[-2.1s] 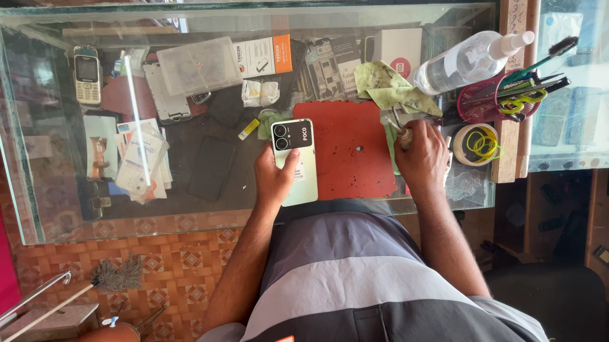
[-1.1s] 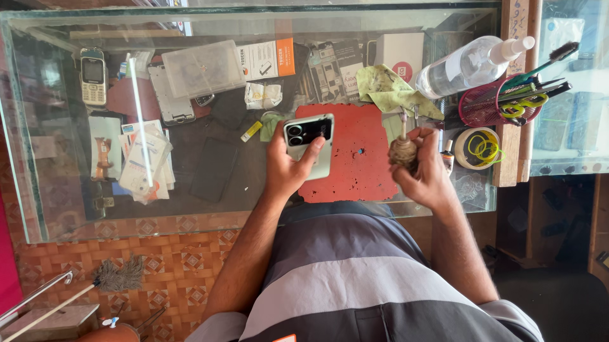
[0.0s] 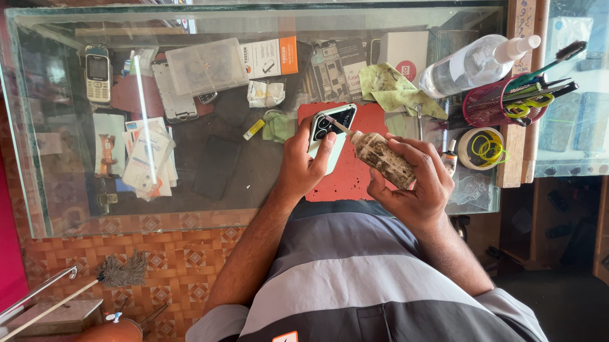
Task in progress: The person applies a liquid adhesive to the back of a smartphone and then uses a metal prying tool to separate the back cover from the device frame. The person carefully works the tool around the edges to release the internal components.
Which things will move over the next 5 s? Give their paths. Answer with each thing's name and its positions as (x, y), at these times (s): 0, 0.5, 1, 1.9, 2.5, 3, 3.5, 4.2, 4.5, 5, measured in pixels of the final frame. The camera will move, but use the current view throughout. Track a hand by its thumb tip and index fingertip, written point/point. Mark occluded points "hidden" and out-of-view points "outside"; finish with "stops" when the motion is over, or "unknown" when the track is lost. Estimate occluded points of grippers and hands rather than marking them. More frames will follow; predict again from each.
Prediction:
mint green POCO smartphone: (329, 136) (327, 137) (323, 137) (314, 134) (310, 127) (308, 126) (294, 122) (300, 130) (299, 129) (301, 134)
small stained applicator bottle: (383, 160) (397, 154) (403, 152) (385, 171) (383, 185) (382, 187) (391, 179) (382, 158) (383, 163) (390, 184)
left hand: (331, 134)/(329, 119) (329, 135)/(325, 119) (327, 133)/(323, 114) (315, 122)/(312, 114) (309, 113)/(304, 105) (305, 112)/(300, 102) (268, 114)/(266, 102) (282, 136)/(265, 121) (281, 135)/(265, 121) (274, 133)/(262, 125)
right hand: (372, 163)/(396, 142) (387, 158)/(410, 137) (392, 159)/(415, 137) (376, 179)/(393, 156) (375, 194)/(389, 170) (374, 196)/(387, 172) (383, 186)/(399, 166) (375, 166)/(391, 145) (376, 170)/(391, 149) (384, 190)/(397, 172)

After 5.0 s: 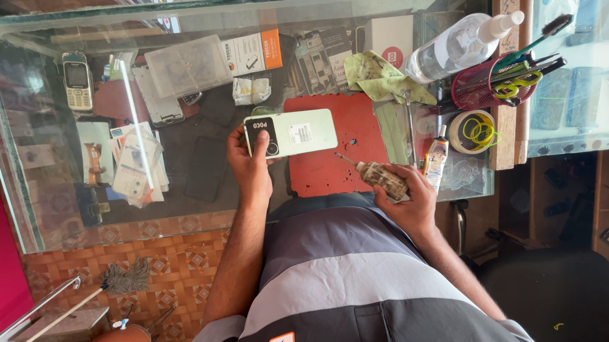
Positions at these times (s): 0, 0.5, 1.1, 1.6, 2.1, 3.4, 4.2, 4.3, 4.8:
mint green POCO smartphone: (291, 134) (320, 130) (323, 128) (325, 128) (323, 128) (312, 118) (304, 116) (303, 119) (302, 127)
small stained applicator bottle: (383, 180) (420, 163) (402, 165) (403, 158) (397, 162) (390, 182) (419, 161) (443, 148) (454, 99)
left hand: (264, 135)/(252, 127) (316, 166)/(304, 121) (327, 131)/(320, 114) (330, 136)/(325, 119) (328, 134)/(322, 120) (316, 121)/(308, 108) (304, 112)/(298, 103) (302, 113)/(297, 103) (303, 119)/(295, 109)
right hand: (378, 186)/(389, 167) (408, 163)/(424, 145) (382, 168)/(408, 145) (385, 160)/(413, 137) (381, 165)/(404, 143) (379, 186)/(394, 167) (405, 169)/(424, 153) (423, 158)/(452, 145) (427, 110)/(463, 98)

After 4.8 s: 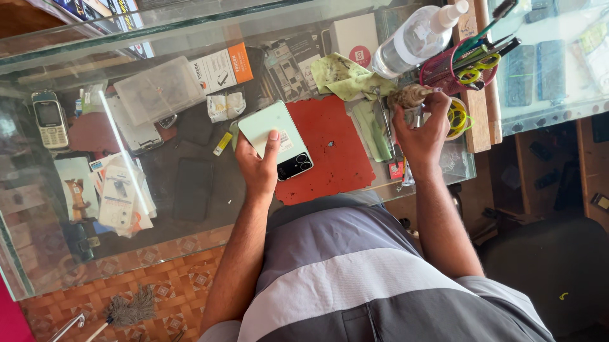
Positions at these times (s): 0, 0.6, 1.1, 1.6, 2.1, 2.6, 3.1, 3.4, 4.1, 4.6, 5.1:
mint green POCO smartphone: (275, 141) (278, 151) (281, 162) (294, 171) (296, 170) (294, 169) (297, 168) (300, 168) (302, 154) (301, 152) (288, 153)
small stained applicator bottle: (409, 97) (400, 105) stops
thin metal prying tool: (389, 133) (376, 126) (361, 152) (364, 195) (359, 201) (364, 205) (346, 225) (366, 209) (372, 136) (363, 130) (346, 149)
left hand: (274, 133)/(266, 124) (285, 141)/(272, 137) (291, 145)/(280, 140) (308, 161)/(293, 146) (310, 161)/(294, 149) (309, 160)/(292, 145) (315, 163)/(289, 162) (317, 164)/(289, 167) (310, 155)/(295, 148) (310, 144)/(303, 133) (303, 133)/(277, 136)
right hand: (396, 106)/(427, 90) (386, 135)/(395, 134) (379, 142)/(392, 132) (348, 162)/(366, 155) (349, 160)/(366, 155) (341, 155)/(360, 159) (332, 162)/(350, 165) (338, 154)/(358, 159) (351, 138)/(358, 136) (334, 134)/(338, 134) (313, 138)/(318, 137)

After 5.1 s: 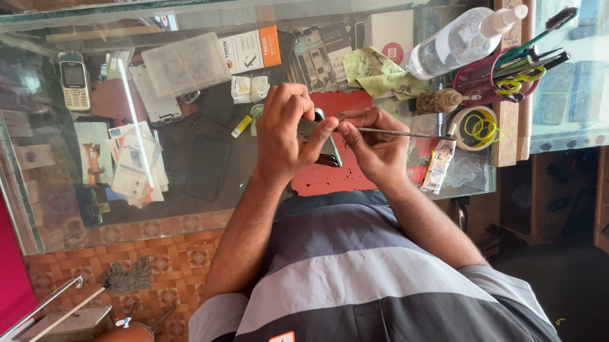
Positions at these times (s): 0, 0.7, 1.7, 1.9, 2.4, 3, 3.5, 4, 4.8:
mint green POCO smartphone: (318, 136) (316, 136) (315, 135) (315, 134) (310, 134) (313, 132) (313, 131) (313, 122) (310, 112)
thin metal prying tool: (393, 133) (386, 122) (388, 128) (391, 140) (389, 144) (392, 147) (393, 149) (393, 146) (401, 122)
left hand: (337, 117)/(308, 117) (322, 116)/(308, 118) (326, 125)/(312, 118) (322, 128)/(312, 119) (318, 129)/(303, 115) (319, 130)/(304, 112) (321, 126)/(309, 111) (309, 111)/(295, 104) (300, 105)/(282, 105)
right hand: (343, 124)/(348, 124) (345, 123)/(349, 127) (346, 131)/(350, 136) (349, 137)/(351, 141) (347, 146)/(351, 149) (347, 152)/(351, 154) (349, 153)/(352, 155) (360, 148)/(365, 147) (366, 126)/(370, 124)

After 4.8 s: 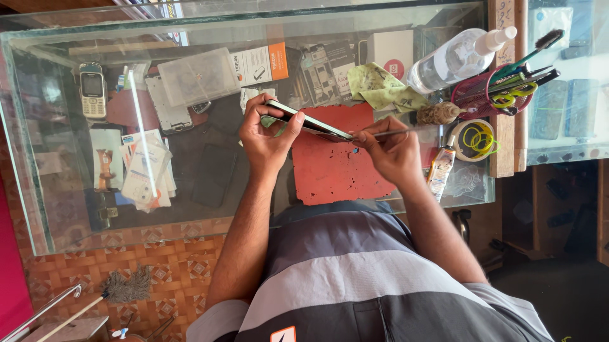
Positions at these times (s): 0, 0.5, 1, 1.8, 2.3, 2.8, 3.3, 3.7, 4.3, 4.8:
mint green POCO smartphone: (308, 122) (308, 120) (307, 116) (307, 114) (307, 114) (303, 123) (310, 133) (325, 120) (331, 118) (331, 118)
thin metal prying tool: (395, 132) (397, 140) (396, 131) (388, 136) (384, 122) (414, 120) (405, 143) (396, 169) (395, 173) (397, 184)
left hand: (298, 115)/(282, 114) (294, 116)/(280, 112) (294, 118)/(279, 108) (293, 121)/(282, 104) (292, 121)/(284, 108) (285, 113)/(280, 116) (284, 132)/(284, 132) (300, 142)/(306, 144) (306, 140)/(320, 143) (308, 139)/(323, 140)
right hand: (361, 135)/(365, 134) (365, 134)/(368, 135) (365, 129)/(368, 131) (352, 136)/(355, 138) (362, 127)/(361, 128) (378, 122)/(380, 127) (373, 140)/(375, 135) (363, 166)/(366, 165) (366, 168)/(368, 162) (363, 172)/(369, 170)

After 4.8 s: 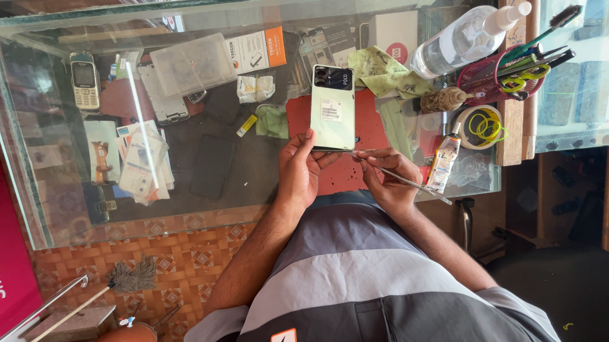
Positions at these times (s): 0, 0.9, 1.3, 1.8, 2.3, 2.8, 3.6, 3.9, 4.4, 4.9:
mint green POCO smartphone: (332, 108) (341, 116) (339, 113) (341, 113) (331, 129) stops
thin metal prying tool: (401, 178) (408, 150) (414, 164) (416, 165) (393, 150) (394, 153) (392, 166) (388, 159) (393, 144) (390, 146)
left hand: (308, 131)/(324, 132) (313, 136)/(323, 138) (308, 133)/(324, 134) (310, 134)/(325, 133) (311, 157)/(305, 142) (350, 169)/(311, 125) (341, 162)/(312, 126) stops
right hand: (366, 165)/(372, 163) (381, 141)/(385, 139) (378, 158)/(384, 155) (378, 159)/(383, 159) (359, 156)/(363, 150) (360, 157)/(364, 153) (350, 155)/(361, 154) (356, 145)/(364, 147) (360, 133)/(370, 136) (358, 131)/(369, 136)

